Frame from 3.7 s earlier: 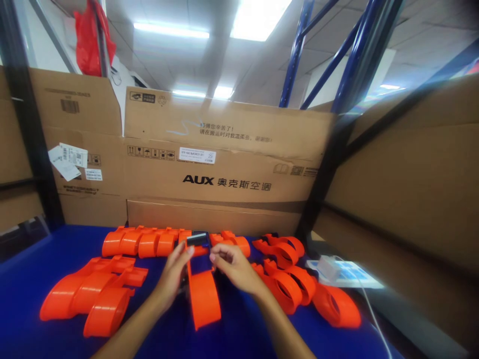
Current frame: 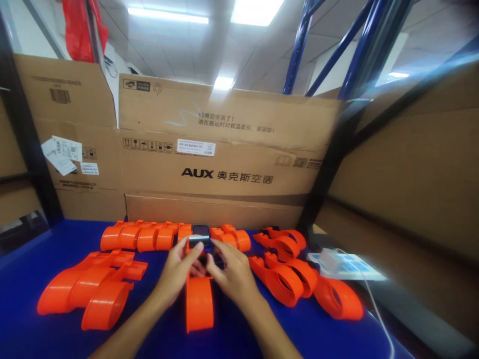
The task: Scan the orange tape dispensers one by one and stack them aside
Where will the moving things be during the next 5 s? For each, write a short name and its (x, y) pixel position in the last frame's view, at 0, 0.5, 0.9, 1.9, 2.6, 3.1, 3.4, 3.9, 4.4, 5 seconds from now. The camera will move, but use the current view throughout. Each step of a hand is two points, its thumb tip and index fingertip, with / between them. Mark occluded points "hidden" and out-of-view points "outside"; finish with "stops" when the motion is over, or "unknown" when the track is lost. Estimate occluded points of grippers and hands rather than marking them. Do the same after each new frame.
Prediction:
orange tape dispenser: (198, 297) (201, 304) (197, 297) (196, 302) (185, 305) (191, 304) (191, 306) (189, 303) (189, 306) (190, 310)
small black plate: (198, 239) (198, 243) (195, 240) (196, 244) (193, 244) (194, 244) (196, 246) (206, 247) (203, 262) hidden
right hand: (211, 255)/(208, 238) (213, 258)/(207, 243) (212, 258)/(205, 240) (213, 261)/(205, 243) (232, 241)/(224, 242) (225, 264)/(223, 266) (224, 250)/(219, 247) (217, 252)/(211, 240) (218, 264)/(213, 257) (208, 253)/(204, 250)

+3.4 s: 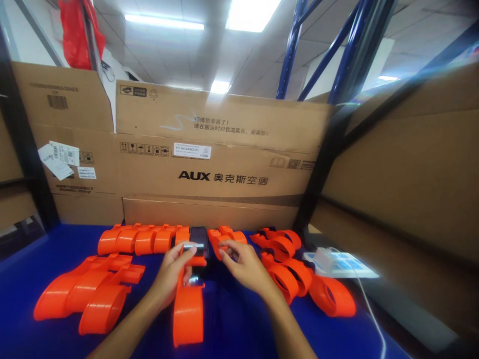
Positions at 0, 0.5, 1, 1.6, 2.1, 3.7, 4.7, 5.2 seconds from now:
orange tape dispenser: (188, 307) (185, 305) (185, 308) (185, 311) (198, 304) (189, 265) (251, 234) (250, 240)
small black plate: (193, 247) (202, 248) (200, 264) hidden hidden hidden hidden hidden
right hand: (221, 251)/(216, 248) (213, 253)/(207, 242) (215, 265)/(210, 258) (204, 254)/(201, 251) (211, 246)/(209, 244) (203, 263)/(199, 243) (253, 226)/(259, 223) (257, 254)/(262, 254)

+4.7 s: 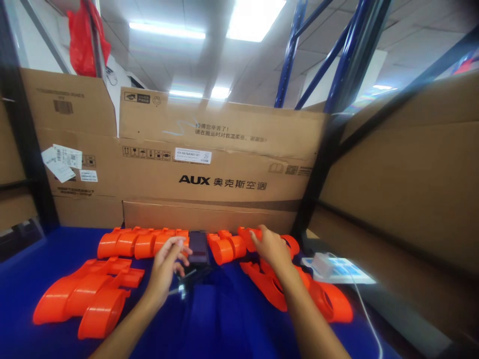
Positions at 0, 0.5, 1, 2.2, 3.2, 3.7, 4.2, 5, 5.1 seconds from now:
orange tape dispenser: (269, 285) (269, 285) hidden (198, 291) (191, 293) (179, 290) (169, 288) (171, 289) (173, 290)
small black plate: hidden hidden hidden (197, 236) (196, 236) (189, 235) (182, 233) (185, 235) (186, 235)
left hand: (181, 241)/(184, 240) (184, 244)/(187, 243) (186, 246)/(189, 248) (192, 250)/(194, 244) (192, 247)/(194, 243) unknown
right hand: (252, 230)/(257, 228) (255, 259)/(261, 259) unknown

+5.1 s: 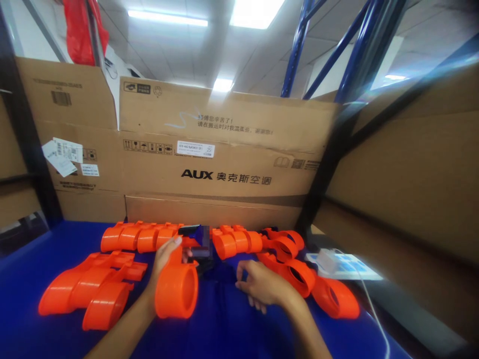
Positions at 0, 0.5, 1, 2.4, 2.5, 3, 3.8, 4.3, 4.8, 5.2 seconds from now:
orange tape dispenser: (177, 286) (197, 291) (202, 295) (203, 296) (202, 296) (201, 299) (197, 309) (187, 309) (189, 310) (190, 313)
small black plate: (189, 229) (199, 233) (200, 236) (193, 244) (194, 243) (193, 244) (196, 246) (194, 246) (194, 247) (198, 249)
left hand: (181, 238)/(184, 245) (194, 244)/(196, 242) (202, 247)/(203, 247) (200, 245)/(202, 242) (200, 247)/(202, 243) (200, 247)/(201, 245) (200, 249)/(202, 247) (195, 246)/(198, 246) (196, 248)/(199, 248) (200, 251)/(202, 252)
right hand: (242, 283)/(238, 283) (220, 247)/(218, 235) (211, 252)/(211, 247) (210, 261)/(202, 240) (212, 262)/(201, 240) (211, 263)/(202, 240) (210, 261)/(204, 250) (237, 237)/(234, 243) (245, 266)/(241, 262) (212, 255)/(207, 243)

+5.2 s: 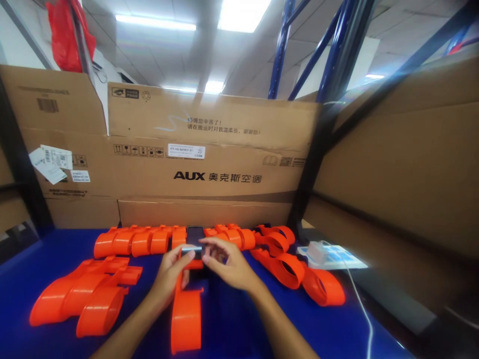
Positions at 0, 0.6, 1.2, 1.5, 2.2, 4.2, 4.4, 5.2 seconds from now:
orange tape dispenser: (186, 312) (169, 296) (175, 300) (177, 312) (193, 303) (167, 270) (183, 262) (261, 263)
small black plate: (192, 249) (212, 244) (203, 264) hidden hidden hidden hidden hidden
left hand: (194, 250)/(197, 252) (175, 235)/(183, 252) (183, 240)/(184, 250) (193, 246)/(196, 246) (202, 256)/(200, 245) (163, 230)/(171, 234) unknown
right hand: (206, 254)/(201, 243) (215, 247)/(211, 240) (212, 262)/(210, 258) (205, 250)/(202, 247) (208, 243)/(208, 245) (200, 251)/(195, 251) (196, 266)/(192, 242) (261, 250)/(262, 243)

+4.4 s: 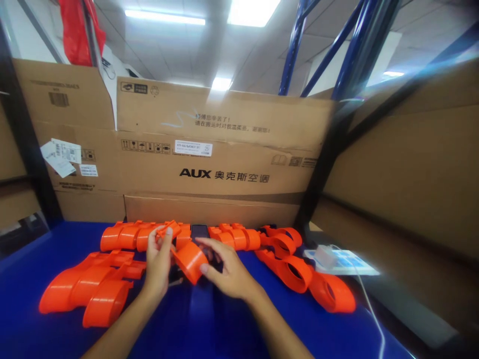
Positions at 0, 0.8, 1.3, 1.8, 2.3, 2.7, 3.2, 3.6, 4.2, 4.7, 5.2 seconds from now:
orange tape dispenser: (189, 260) (271, 265) (268, 286) stops
orange tape dispenser: (292, 271) (292, 271) (292, 271) (288, 273) (272, 229) (208, 251) (196, 277) (197, 284) (198, 285) (198, 284) (193, 284)
right hand: (201, 264)/(197, 240) (267, 251)/(267, 244) (266, 244)/(266, 244) (283, 256)/(286, 252) (270, 229)/(270, 219) (201, 251)/(207, 236) (211, 232)/(210, 240) (210, 246)/(213, 253) (212, 250)/(216, 256) (212, 249)/(216, 257) (208, 246)/(205, 241)

